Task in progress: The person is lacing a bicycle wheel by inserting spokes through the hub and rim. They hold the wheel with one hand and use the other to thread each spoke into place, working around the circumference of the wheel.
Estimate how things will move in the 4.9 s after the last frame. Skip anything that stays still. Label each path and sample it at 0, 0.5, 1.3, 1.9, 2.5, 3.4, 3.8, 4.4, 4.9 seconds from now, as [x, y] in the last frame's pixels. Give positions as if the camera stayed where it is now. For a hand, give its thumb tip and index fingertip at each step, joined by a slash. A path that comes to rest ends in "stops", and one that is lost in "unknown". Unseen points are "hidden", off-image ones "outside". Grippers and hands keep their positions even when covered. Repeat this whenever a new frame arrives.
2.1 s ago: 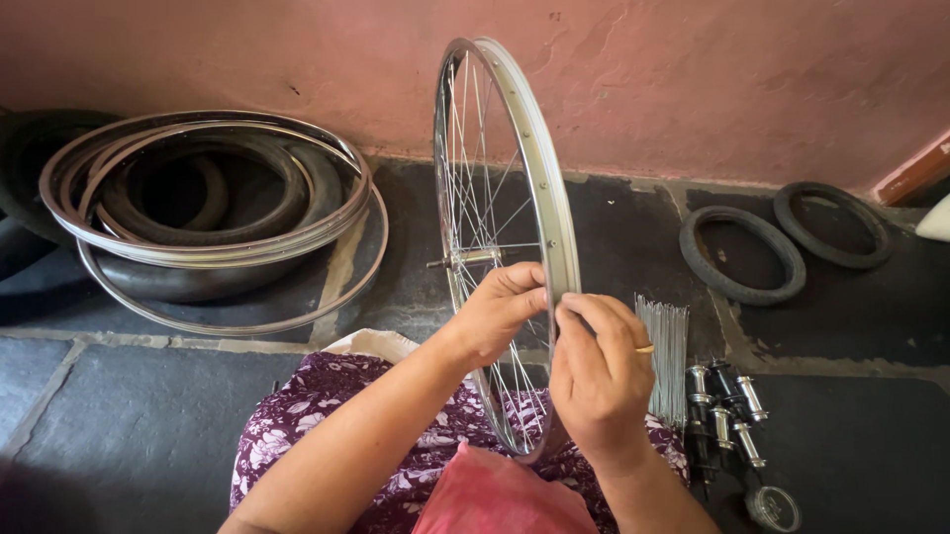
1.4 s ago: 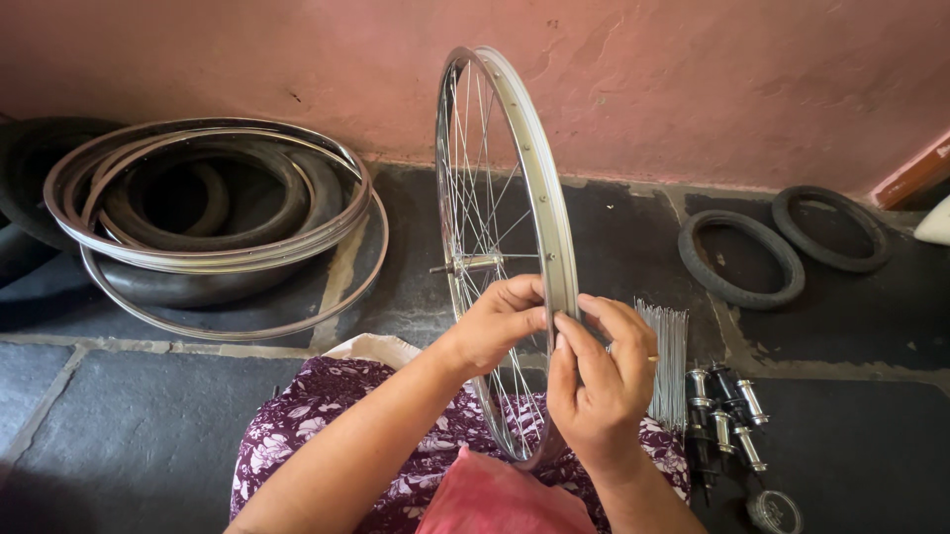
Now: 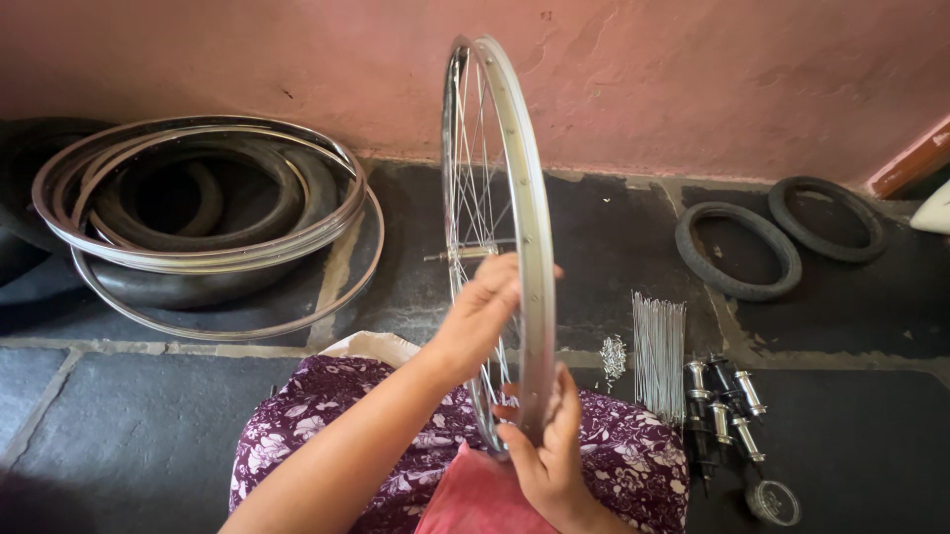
silver spoked bicycle wheel: [494, 249] [443, 237] [442, 234] [462, 241] [462, 236] [416, 249] [403, 230] [427, 220] [431, 222]
left hand: [513, 281]/[539, 275] [372, 306]/[380, 262] [349, 312]/[366, 257] [374, 333]/[395, 295] [368, 361]/[377, 325] [350, 400]/[354, 353] [323, 347]/[337, 292] [322, 317]/[347, 267] [349, 332]/[368, 294]
right hand: [504, 427]/[556, 364] [482, 340]/[477, 314] [466, 250]/[458, 227] [467, 248]/[475, 254] [479, 234]/[471, 235] [569, 293]/[564, 282] [606, 368]/[605, 362] [602, 358]/[598, 360] [594, 343]/[594, 341]

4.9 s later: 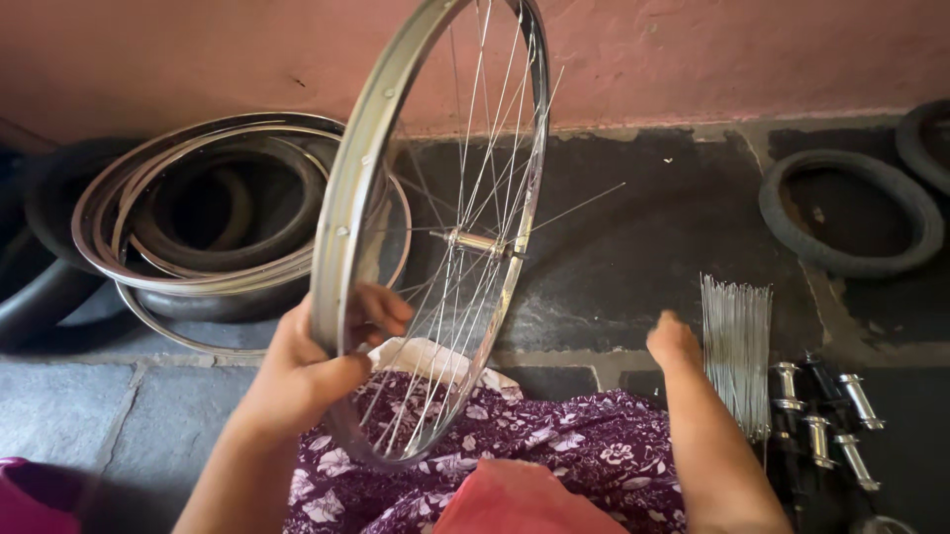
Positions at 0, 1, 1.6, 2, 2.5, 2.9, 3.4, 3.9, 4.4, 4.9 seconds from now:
silver spoked bicycle wheel: [445, 233] [514, 256] [526, 252] stops
small silver spoke nipple: hidden hidden hidden [646, 378] [602, 346] hidden hidden hidden hidden hidden
left hand: [362, 367]/[379, 324] [568, 348]/[591, 339] [578, 336]/[583, 340] [587, 329]/[598, 330] [592, 328]/[604, 327] [592, 329]/[602, 327] [594, 345]/[610, 335] [598, 341]/[621, 333] [595, 342]/[620, 331] [590, 338]/[611, 342]
right hand: [657, 325]/[658, 322] [552, 479]/[551, 471] [600, 468]/[598, 463] [652, 384]/[664, 369] [608, 353]/[614, 345] [608, 363]/[604, 354] [611, 379]/[602, 365] [621, 381]/[611, 363] [618, 381]/[608, 363] [605, 434]/[656, 416]

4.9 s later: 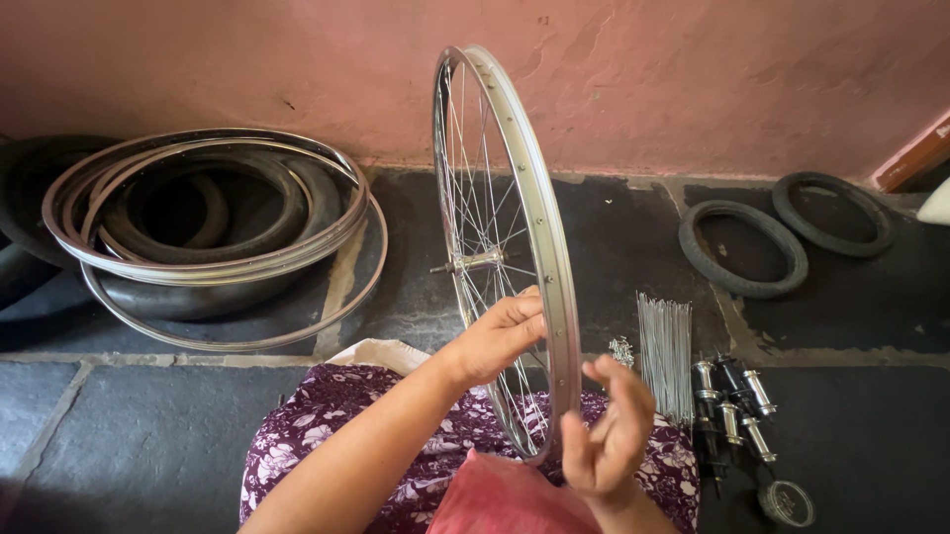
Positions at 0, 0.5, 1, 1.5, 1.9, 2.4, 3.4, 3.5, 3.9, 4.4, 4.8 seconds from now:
silver spoked bicycle wheel: [499, 257] [499, 255] [431, 235] [442, 237] [450, 240] [441, 240] [455, 247] [457, 246] [461, 248] [420, 259] [389, 248]
left hand: [551, 323]/[567, 329] [547, 312]/[572, 312] [382, 311]/[381, 263] [334, 333]/[347, 292] [348, 341]/[361, 299] [358, 343]/[367, 299] [370, 382]/[385, 340] [371, 387]/[385, 343] [410, 363]/[383, 289] [354, 396]/[363, 358] [317, 381]/[317, 335]
right hand: [564, 402]/[606, 371] [526, 425]/[576, 373] [422, 419]/[418, 372] [527, 234]/[523, 236] [532, 213]/[539, 199] [456, 262]/[430, 226] [465, 244]/[457, 240] [484, 231]/[477, 228] [457, 258]/[448, 259] [513, 299]/[507, 285] [609, 377]/[608, 371]

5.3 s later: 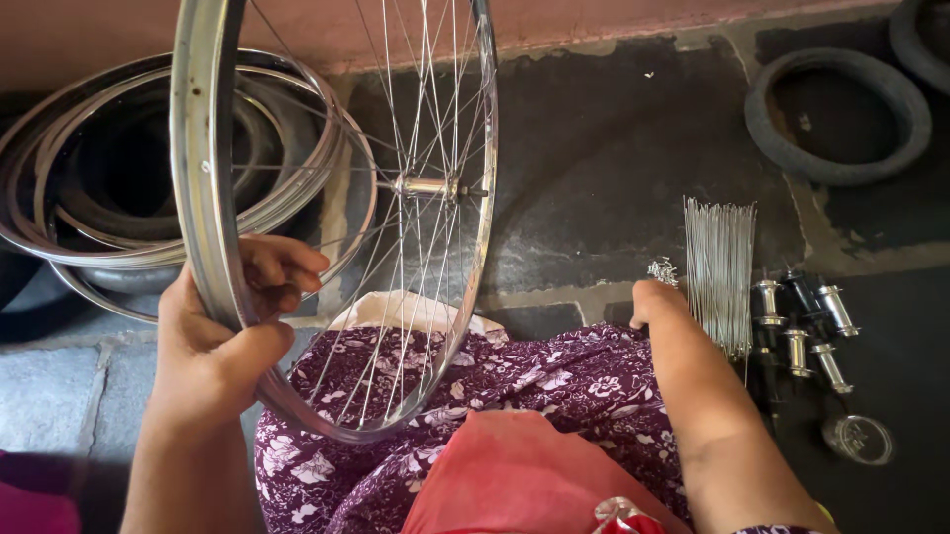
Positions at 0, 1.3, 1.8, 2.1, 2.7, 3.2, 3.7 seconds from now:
silver spoked bicycle wheel: [371, 185] [483, 203] [499, 192] [501, 197] [500, 194] [497, 202] [498, 203]
small silver spoke nipple: hidden hidden hidden hidden [607, 306] [590, 293] hidden
left hand: [275, 332]/[272, 273] [525, 323]/[562, 301] [564, 290]/[575, 285] [569, 287]/[584, 285] [575, 278]/[589, 276] stops
right hand: [639, 326]/[645, 309] [556, 407]/[554, 402] [565, 403]/[567, 397] [583, 426]/[584, 421] [622, 312]/[620, 299] [598, 308]/[597, 297] [595, 306]/[597, 299]

